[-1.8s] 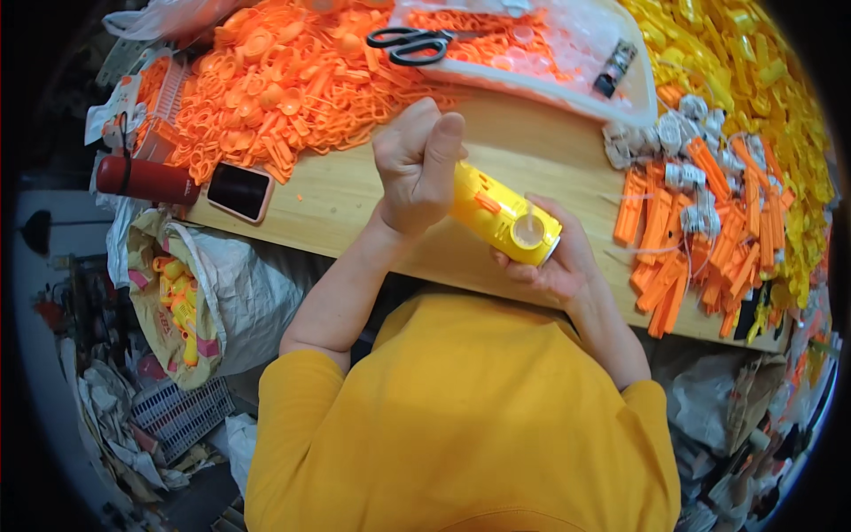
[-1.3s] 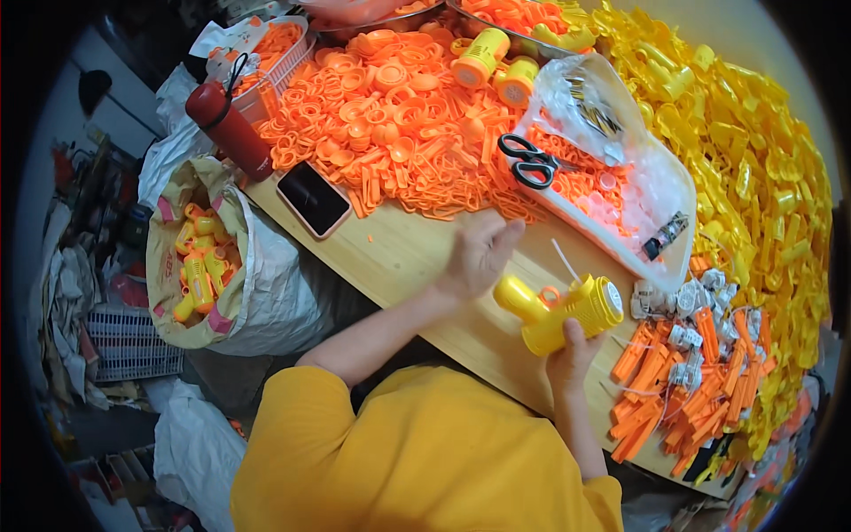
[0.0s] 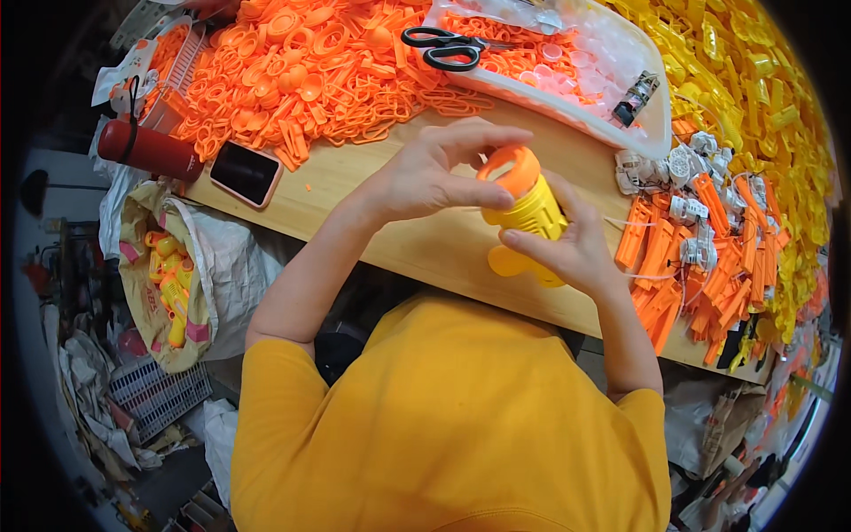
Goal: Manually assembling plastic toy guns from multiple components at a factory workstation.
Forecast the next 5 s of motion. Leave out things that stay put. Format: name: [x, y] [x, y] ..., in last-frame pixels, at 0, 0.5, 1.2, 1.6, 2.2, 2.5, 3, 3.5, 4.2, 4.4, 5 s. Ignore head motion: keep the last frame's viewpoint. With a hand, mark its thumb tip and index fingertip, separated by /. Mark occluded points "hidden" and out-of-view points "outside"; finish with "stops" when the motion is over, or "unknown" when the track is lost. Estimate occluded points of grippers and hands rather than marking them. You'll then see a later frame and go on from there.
yellow toy gun: [532, 221] [505, 238] [498, 290] [499, 206] [505, 204] [500, 204] [504, 201] [505, 196] [477, 202] [489, 219] [464, 248]
orange muzzle ring: [511, 172] [486, 208] [468, 163] [458, 139] hidden hidden hidden hidden hidden hidden hidden
orange dome cap: hidden hidden hidden hidden hidden hidden hidden [295, 44] [401, 111] [469, 202] [468, 204]
left hand: [509, 205]/[530, 140] [517, 178]/[513, 176] [494, 277]/[537, 240] [463, 128]/[488, 143] [272, 44]/[269, 46] [255, 76]/[247, 76] [295, 45]/[290, 42] [301, 45]/[292, 40] [417, 71]/[414, 84] [511, 133]/[480, 159] [501, 182]/[476, 191]
right hand: [511, 235]/[522, 172] [484, 255]/[486, 203] [476, 315]/[477, 252] [526, 180]/[502, 154] [493, 231]/[523, 180] [481, 232]/[511, 176] [480, 227]/[513, 175] [483, 221]/[515, 176] [456, 221]/[482, 174] [443, 229]/[474, 177] [424, 253]/[449, 208]

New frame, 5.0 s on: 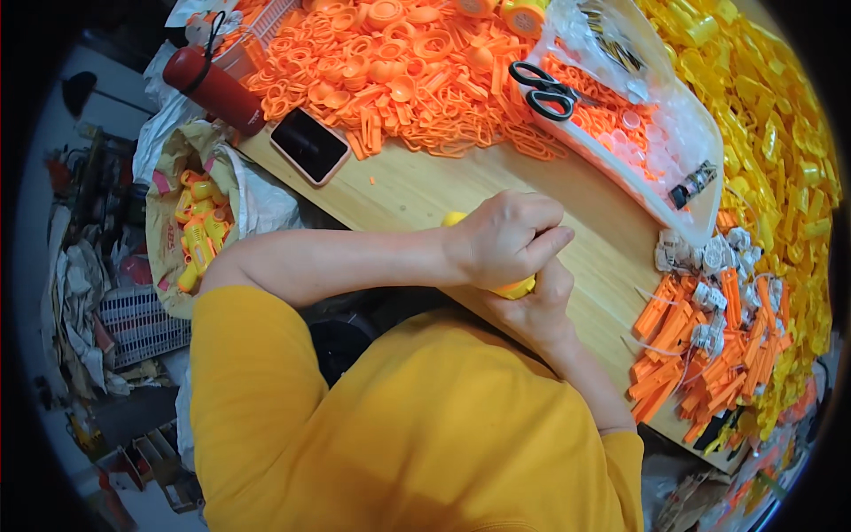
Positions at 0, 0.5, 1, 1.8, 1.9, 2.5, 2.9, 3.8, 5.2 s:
yellow toy gun: [512, 283] [510, 244] [535, 240] [521, 285] [524, 291] [530, 283] [546, 276] [525, 284] [588, 238]
orange muzzle ring: hidden hidden hidden hidden [509, 347] [516, 331] [520, 321] [549, 329] [568, 289]
orange dome cap: [526, 245] [523, 246] [550, 229] [547, 238] [549, 241] [557, 235] [576, 236] hidden hidden
small orange handle cap: hidden hidden [393, 88] [480, 216] [486, 221] [497, 212] [529, 201] [453, 259] [555, 168]
orange sight rail piece: hidden hidden hidden hidden hidden hidden [385, 119] [555, 250] hidden
left hand: [565, 235]/[540, 236] [400, 81]/[381, 82] [405, 81]/[395, 82] [501, 165]/[502, 210] [509, 173]/[504, 215] [377, 132]/[360, 120] [392, 121]/[391, 101] [553, 241]/[588, 207] [417, 80]/[414, 74]
right hand: [473, 278]/[509, 243] [490, 259]/[530, 225] [514, 243]/[550, 215] [527, 252]/[524, 236] [529, 258]/[522, 240] [553, 241]/[528, 235] [586, 249]/[551, 236] [578, 238]/[509, 249] [630, 238]/[589, 208]

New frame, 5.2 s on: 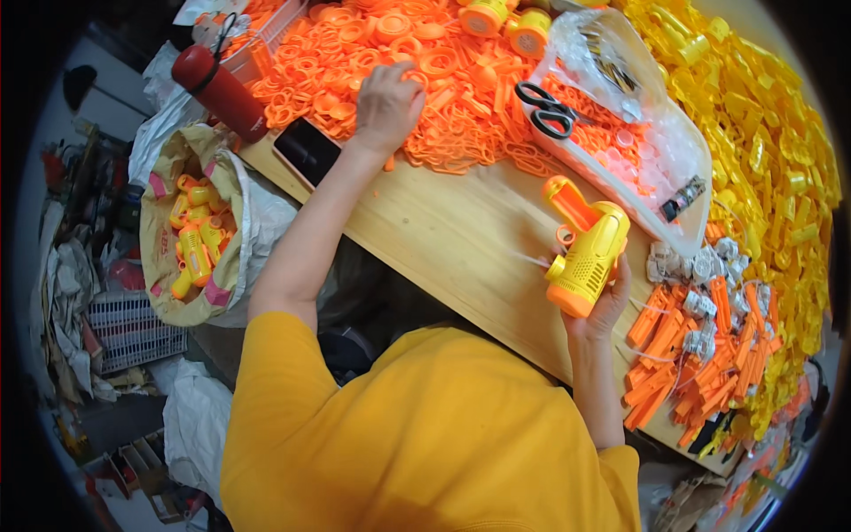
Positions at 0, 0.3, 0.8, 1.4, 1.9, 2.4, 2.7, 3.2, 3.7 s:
yellow toy gun: [586, 253] [603, 254] [598, 260] [601, 251] [536, 233] [505, 228] stops
yellow toy gun: [487, 13] [487, 13] [487, 13] [487, 13] [487, 13] [487, 13] [487, 13] outside outside
yellow toy gun: [531, 32] [531, 32] [531, 32] [531, 32] [531, 32] [531, 32] [531, 32] [525, 25] [655, 39]
orange muzzle ring: [568, 301] [576, 293] [567, 299] [565, 290] [493, 244] [459, 229] [453, 222] stops
small orange handle cap: [555, 186] [583, 179] [580, 179] [588, 166] [571, 211] [550, 257] [537, 284] stops
orange sight rail piece: hidden hidden [632, 265] [639, 259] [553, 204] [514, 202] [507, 198] stops
small orange collar ring: [411, 76] [517, 203] [558, 257] [563, 249] [518, 252] [479, 255] [472, 249] stops
left hand: [423, 96]/[421, 91] [509, 208]/[511, 201] [553, 252]/[560, 219] [573, 311]/[565, 244] [483, 198]/[522, 246] [480, 56]/[459, 30] [504, 39]/outside [408, 4]/[398, 3] [396, 17]/outside
right hand: [625, 252]/[586, 225] [628, 255]/[602, 225] [611, 261]/[588, 233] [613, 250]/[588, 223] [554, 263]/[604, 215] [531, 240]/[556, 215] [553, 105]/[566, 72] [507, 50]/[530, 29] [674, 61]/[701, 49]

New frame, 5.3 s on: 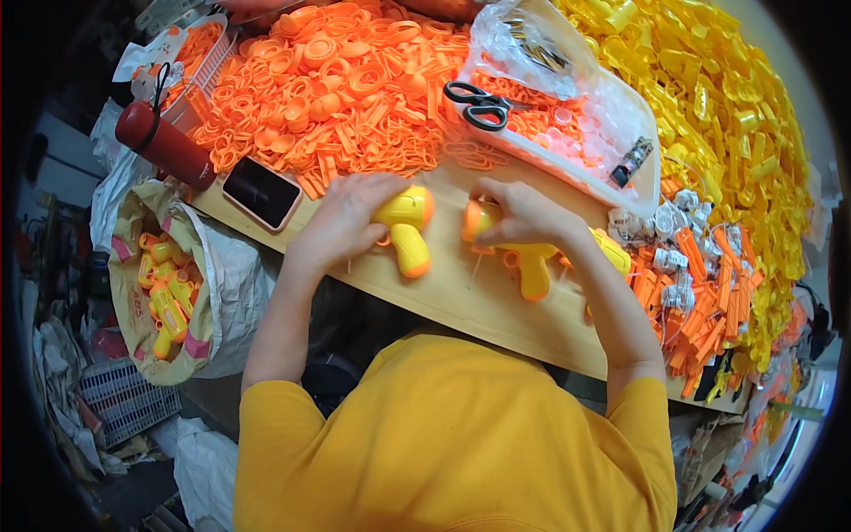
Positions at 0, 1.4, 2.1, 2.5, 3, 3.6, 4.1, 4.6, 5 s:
yellow toy gun: [519, 237] [496, 217] stops
orange oval frame: hidden hidden [363, 130] [356, 126] [430, 120] [471, 181] [470, 191] [468, 195] [429, 191]
small shiny label plate: hidden hidden hidden [541, 59] [538, 69] [476, 181] [468, 193] [468, 197] [431, 192]
left hand: [382, 227]/[406, 182] [409, 124]/[405, 123] [373, 128]/[371, 122] [362, 124]/[361, 120] [401, 119]/[408, 107] [444, 180]/[452, 168] [444, 189]/[452, 177] [441, 187]/[448, 175] [433, 206]/[446, 189]
right hand: [482, 240]/[480, 198] [581, 76]/[571, 65] [549, 62]/[550, 59] [546, 49]/[548, 50] [549, 68]/[549, 63] [500, 181]/[501, 167] [497, 197]/[491, 179] [499, 201]/[507, 187] [445, 226]/[457, 211]

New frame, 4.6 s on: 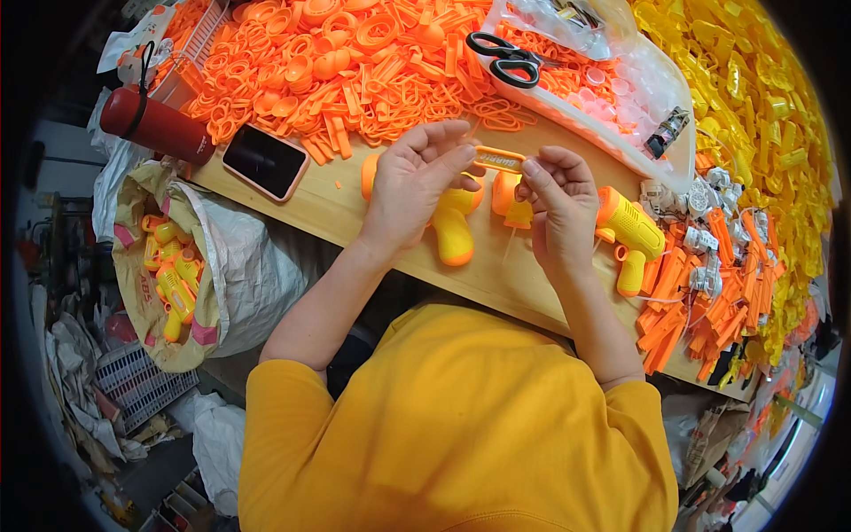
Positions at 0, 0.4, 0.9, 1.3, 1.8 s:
yellow toy gun: [449, 207] [449, 207] [431, 200] [430, 194] [410, 187]
orange oval frame: [499, 160] [455, 155] [430, 174] [432, 179] [423, 181]
small shiny label plate: [499, 162] [456, 157] [430, 175] [432, 180] [421, 181]
left hand: [468, 150]/[475, 137] [460, 173]/[473, 153] [419, 188]/[422, 168] [418, 189]/[423, 173] [401, 178]/[404, 156]
right hand: [533, 169]/[542, 152] [472, 195]/[488, 180] [460, 192]/[471, 145] [452, 188]/[469, 129] [439, 179]/[443, 159]

